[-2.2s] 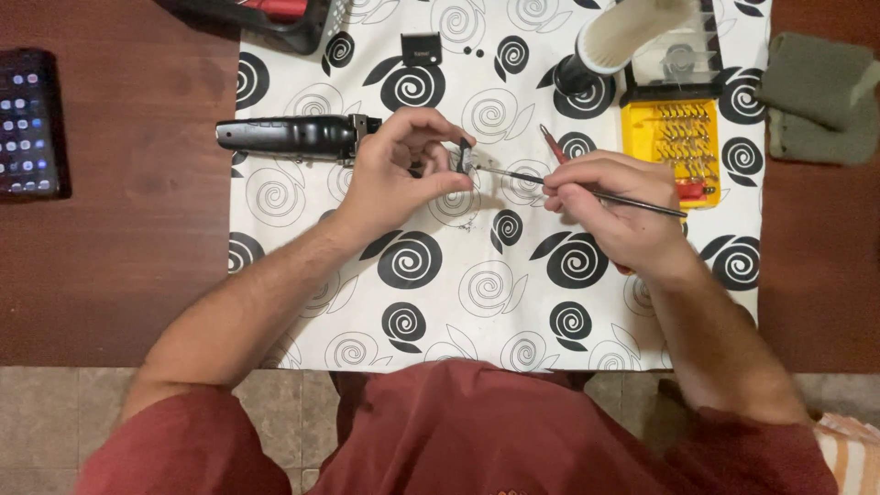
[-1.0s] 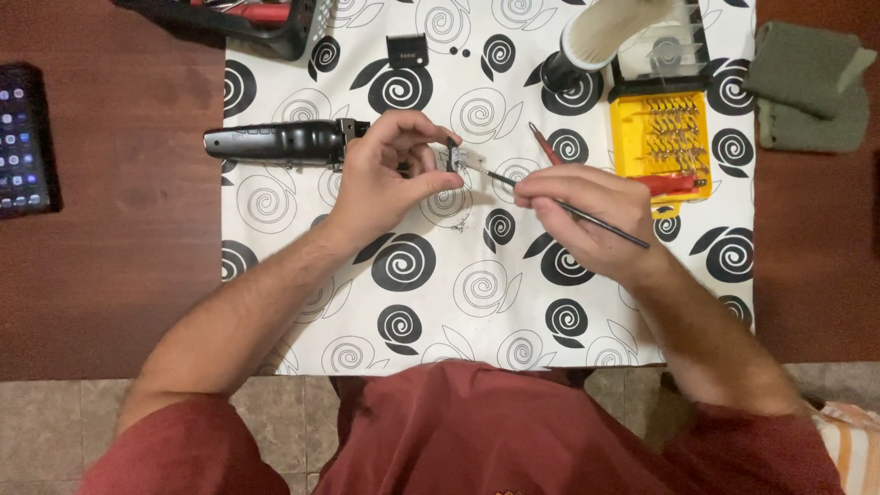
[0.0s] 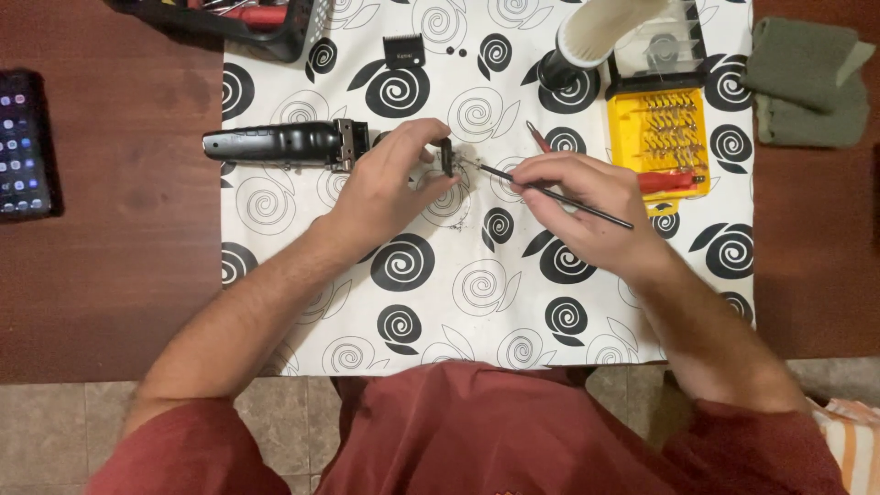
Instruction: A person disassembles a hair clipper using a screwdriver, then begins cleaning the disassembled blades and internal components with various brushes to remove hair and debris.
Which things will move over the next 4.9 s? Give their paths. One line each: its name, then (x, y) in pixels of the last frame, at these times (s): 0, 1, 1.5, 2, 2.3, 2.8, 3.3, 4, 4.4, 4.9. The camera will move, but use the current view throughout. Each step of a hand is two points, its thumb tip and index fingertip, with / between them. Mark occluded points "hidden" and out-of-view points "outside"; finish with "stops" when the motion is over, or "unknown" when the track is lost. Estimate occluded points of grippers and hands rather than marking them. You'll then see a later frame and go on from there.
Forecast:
thin black paintbrush: (550, 194) (549, 184) (542, 200) (538, 199) (618, 157) (664, 195) (644, 214) stops
neck duster brush with black handle and white bristles: (584, 40) (584, 40) (584, 40) (584, 40) (584, 40) (584, 40) (584, 40) (527, 135) stops
left hand: (449, 176)/(445, 132) (451, 181)/(454, 138) (450, 180)/(455, 139) (453, 172)/(460, 138) (455, 172)/(456, 126) (466, 175)/(456, 134) (468, 178)/(459, 125) (449, 173)/(440, 120) (451, 180)/(442, 120) (457, 174)/(442, 118)
right hand: (529, 186)/(516, 180) (525, 181)/(515, 181) (516, 188)/(506, 189) (519, 187)/(511, 188) (589, 143)/(583, 146) (644, 204)/(642, 204) (628, 166)/(645, 126) (550, 160)/(549, 108) (552, 152)/(549, 106) (550, 150)/(548, 106)

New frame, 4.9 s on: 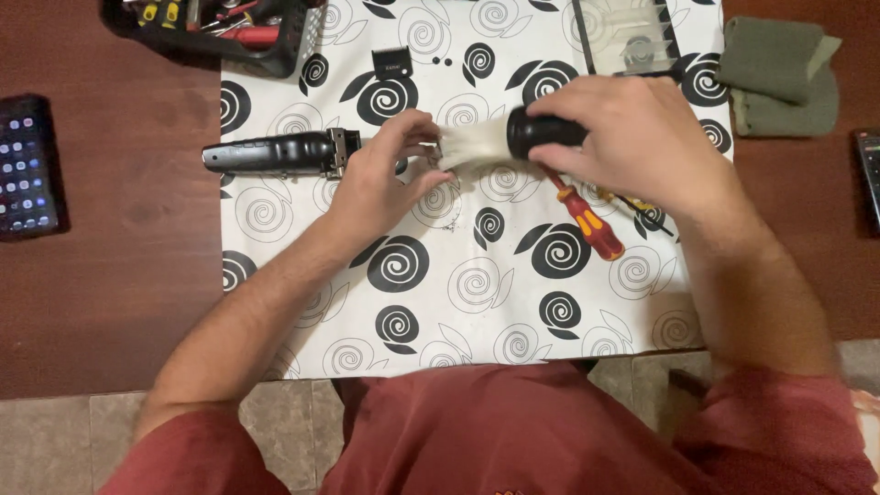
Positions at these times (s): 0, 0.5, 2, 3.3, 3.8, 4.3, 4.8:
small clipper blade assembly: (436, 155) (439, 149) hidden (447, 123) stops
neck duster brush with black handle and white bristles: (514, 135) (516, 152) (509, 116) (567, 103) (558, 78) (537, 146) (532, 145)
left hand: (451, 178)/(433, 124) (447, 173)/(425, 118) (436, 168)/(418, 116) (451, 155)/(434, 87) (444, 156)/(436, 85) stops
right hand: (538, 151)/(534, 109) (539, 165)/(530, 128) (537, 103)/(567, 58) (585, 116)/(656, 64) (566, 98)/(631, 54) (538, 148)/(572, 100) (536, 131)/(563, 88)

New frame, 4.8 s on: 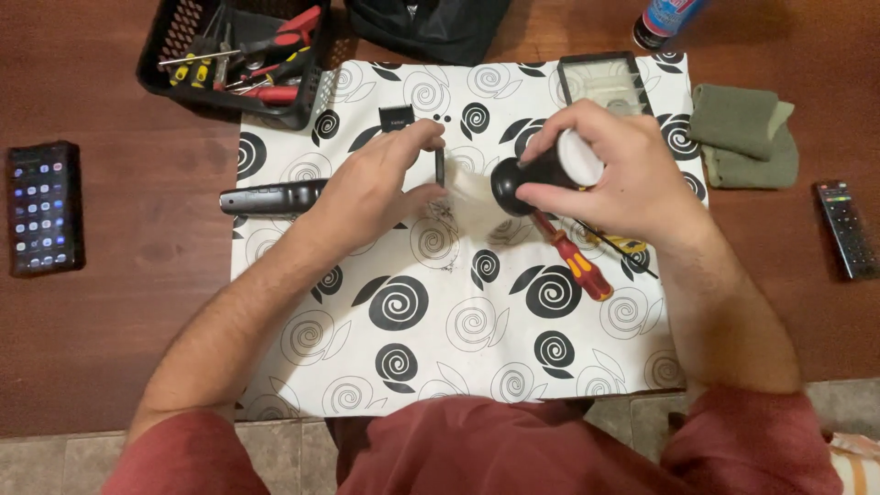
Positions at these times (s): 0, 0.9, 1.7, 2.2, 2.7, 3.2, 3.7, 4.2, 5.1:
small clipper blade assembly: (440, 166) (437, 162) (436, 145) (440, 150) (439, 155) (438, 160) (425, 157) (433, 161) (441, 150)
neck duster brush with black handle and white bristles: (520, 183) (520, 140) (524, 157) (523, 163) (516, 166) (546, 112) (517, 154) (530, 124) (549, 111)
left hand: (438, 193)/(437, 133) (437, 191)/(435, 133) (431, 165)/(431, 120) (435, 167)/(435, 124) (440, 171)/(440, 136) (447, 185)/(433, 122) (432, 173)/(434, 134) (436, 190)/(433, 136) (445, 177)/(439, 120)
right hand: (523, 171)/(545, 135) (525, 154)/(548, 119) (550, 141)/(587, 100) (550, 136)/(587, 99) (538, 148)/(576, 108) (551, 123)/(603, 87) (521, 163)/(575, 120) (525, 144)/(578, 110) (548, 139)/(606, 101)

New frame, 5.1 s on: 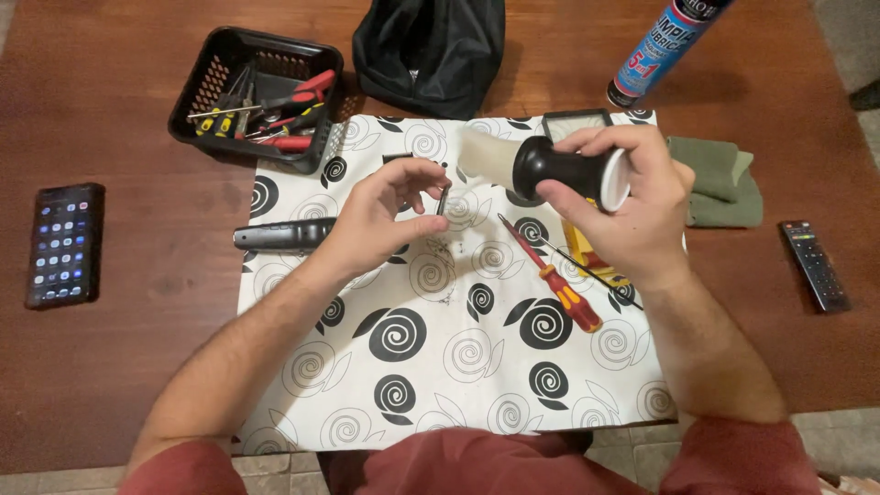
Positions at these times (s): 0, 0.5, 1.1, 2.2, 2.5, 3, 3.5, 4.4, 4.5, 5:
small clipper blade assembly: (443, 199) (430, 183) (428, 191) (444, 202) (447, 210) (453, 218) (454, 216) (445, 211) stops
neck duster brush with black handle and white bristles: (536, 168) (529, 192) (527, 182) (531, 224) (550, 196) (530, 207) (549, 155) (616, 91) (623, 93) (574, 145)
left hand: (446, 222)/(441, 174) (431, 202)/(429, 167) (420, 192)/(427, 166) (442, 222)/(440, 186) (447, 228)/(444, 192) (448, 228)/(447, 198) (447, 224)/(448, 198) (457, 237)/(442, 186) (459, 234)/(444, 185) (460, 239)/(447, 196)
right hand: (537, 191)/(585, 160) (533, 221)/(571, 182) (527, 198)/(564, 177) (529, 211)/(561, 183) (554, 190)/(593, 162) (538, 200)/(567, 171) (555, 163)/(595, 137) (626, 128)/(663, 102) (642, 125)/(665, 110) (548, 186)/(584, 119)

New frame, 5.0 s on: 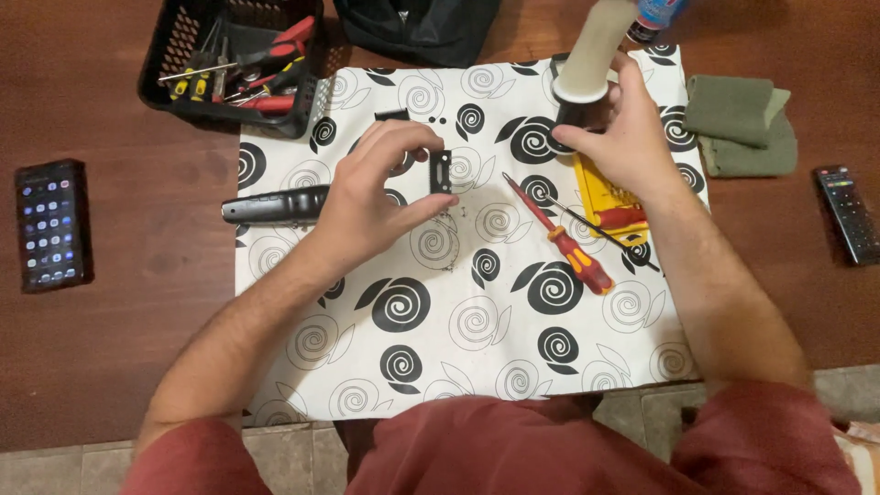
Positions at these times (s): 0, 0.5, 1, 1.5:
small clipper blade assembly: (440, 172) (448, 176) (434, 177) (437, 194)
neck duster brush with black handle and white bristles: (583, 83) (563, 114) (556, 117) (556, 117)
left hand: (457, 198)/(440, 150) (463, 204)/(456, 160) (446, 203)/(438, 149) (445, 220)/(433, 161)
right hand: (554, 133)/(596, 53) (527, 144)/(577, 86) (586, 218)/(586, 201) (587, 228)/(577, 213)

